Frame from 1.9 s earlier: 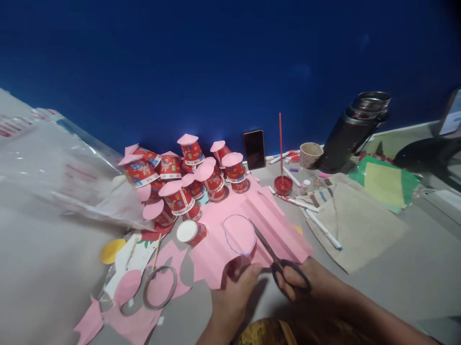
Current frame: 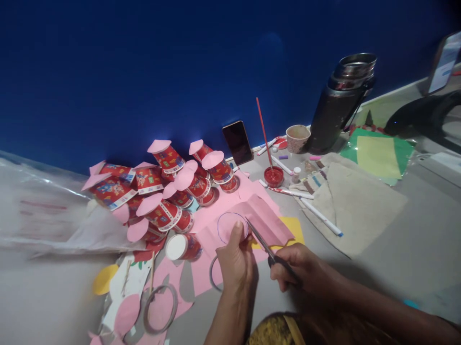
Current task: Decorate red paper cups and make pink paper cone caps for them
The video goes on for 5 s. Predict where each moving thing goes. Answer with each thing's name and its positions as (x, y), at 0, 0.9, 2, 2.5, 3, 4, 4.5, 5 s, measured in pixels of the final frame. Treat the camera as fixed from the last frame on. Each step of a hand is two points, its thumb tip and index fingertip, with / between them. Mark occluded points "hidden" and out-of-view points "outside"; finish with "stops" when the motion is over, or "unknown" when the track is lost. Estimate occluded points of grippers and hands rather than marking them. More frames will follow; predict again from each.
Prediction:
pink paper with a drawn blue circle: (233, 227) (238, 226) (238, 225) (239, 224) (240, 224) stops
left hand: (241, 219)/(240, 227) (247, 220)/(246, 230) (248, 221)/(246, 229) (249, 221)/(248, 229) (247, 222)/(244, 248) (250, 224)/(251, 241) unknown
right hand: (273, 274)/(285, 291) (271, 268)/(280, 281) (274, 269)/(280, 280) (274, 269)/(274, 278) (273, 271)/(274, 281) (275, 268)/(276, 273) (278, 267)/(277, 274) (279, 268)/(280, 275)

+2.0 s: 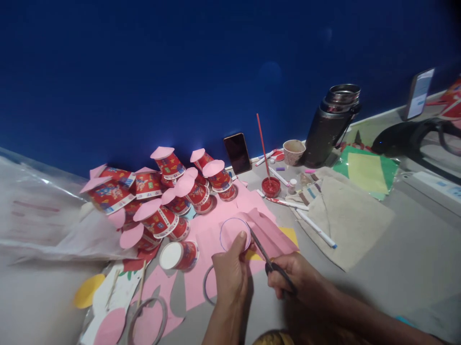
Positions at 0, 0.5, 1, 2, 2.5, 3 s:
left hand: (246, 229)/(243, 238) (246, 230)/(246, 238) (244, 230)/(241, 257) (247, 233)/(247, 251) unknown

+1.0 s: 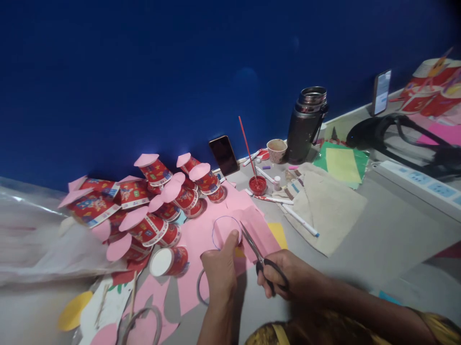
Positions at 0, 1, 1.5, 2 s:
left hand: (233, 230)/(231, 256) (236, 232)/(238, 249) unknown

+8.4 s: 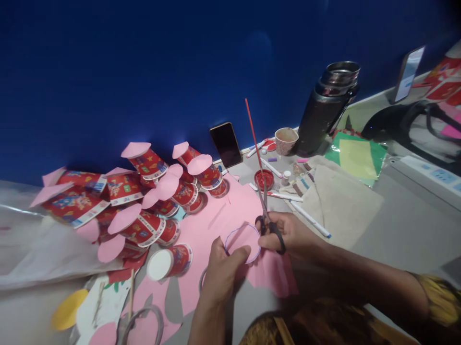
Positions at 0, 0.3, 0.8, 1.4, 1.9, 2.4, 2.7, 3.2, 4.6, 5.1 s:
black-handled scissors: (267, 219) (261, 222) (256, 247) (257, 258) (257, 255) (257, 257) (258, 260) (259, 264) (262, 269) (264, 273)
pink paper with a drawn blue circle: (243, 243) (240, 244) (221, 246) (221, 252) (221, 250) (220, 251) (218, 253) (217, 261) (217, 269) (218, 274)
left hand: (250, 243)/(240, 228) (242, 227)/(243, 228) (220, 226)/(219, 232) (220, 231)/(218, 249) (219, 230)/(219, 246) (218, 229)/(219, 241) (216, 231)/(216, 244) (215, 237)/(213, 247) (218, 245)/(212, 263) (224, 250)/(210, 272)
right hand: (257, 247)/(258, 234) (246, 246)/(259, 238) (257, 269)/(267, 272) (257, 284)/(270, 283) (263, 281)/(272, 278) (265, 281)/(269, 285) (266, 284)/(270, 288) (271, 291)/(274, 293) (278, 298)/(278, 303) (280, 311)/(285, 304)

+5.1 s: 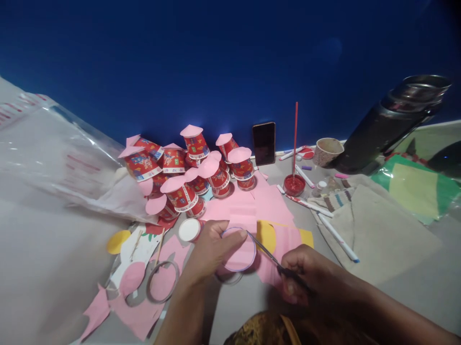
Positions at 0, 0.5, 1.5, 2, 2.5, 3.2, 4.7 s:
pink paper with a drawn blue circle: (240, 250) (241, 251) (239, 259) (239, 260) (237, 262) (237, 266) (240, 250)
left hand: (250, 232)/(233, 246) (252, 233)/(234, 248) (245, 235)/(228, 251) (245, 236)/(229, 251) (244, 240)/(224, 252) (246, 242)/(221, 252) (243, 232)/(239, 236)
right hand: (289, 306)/(296, 302) (287, 307)/(295, 301) (292, 298)/(294, 304) (296, 299)/(298, 305) (290, 303)/(297, 305) (282, 305)/(296, 309) (285, 296)/(289, 301)

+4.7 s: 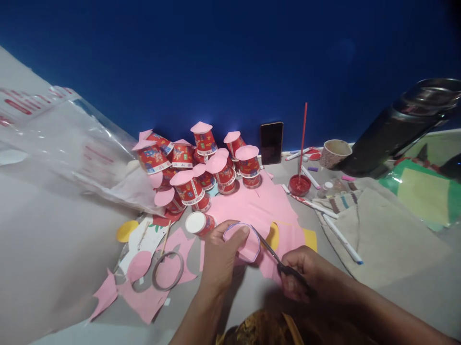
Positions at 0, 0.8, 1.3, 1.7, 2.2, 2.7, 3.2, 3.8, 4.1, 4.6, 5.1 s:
black-handled scissors: (279, 264) (279, 265) (279, 265) (281, 266) (281, 268) (281, 269) (281, 270) (282, 270) (282, 258) (302, 236) (306, 265)
pink paper with a drawn blue circle: (244, 243) (244, 245) (243, 245) (244, 247) (244, 252) (243, 252) (243, 253) (243, 254) (247, 255) (275, 250) (284, 298)
left hand: (248, 226)/(243, 230) (250, 227)/(244, 231) (251, 228)/(244, 232) (251, 231)/(243, 240) (254, 236)/(248, 239) (253, 239)/(245, 242) (255, 241)/(249, 243) (255, 245)/(250, 248) (259, 243)/(253, 246) (284, 253)/(276, 237) (283, 310)/(280, 309)
right hand: (286, 290)/(290, 295) (288, 297)/(291, 297) (288, 305)/(294, 298) (289, 309)/(295, 298) (286, 308)/(298, 300) (285, 303)/(298, 300) (286, 303)/(299, 299) (284, 305)/(306, 295) (285, 291)/(294, 288) (282, 256)/(290, 250) (285, 291)/(297, 279)

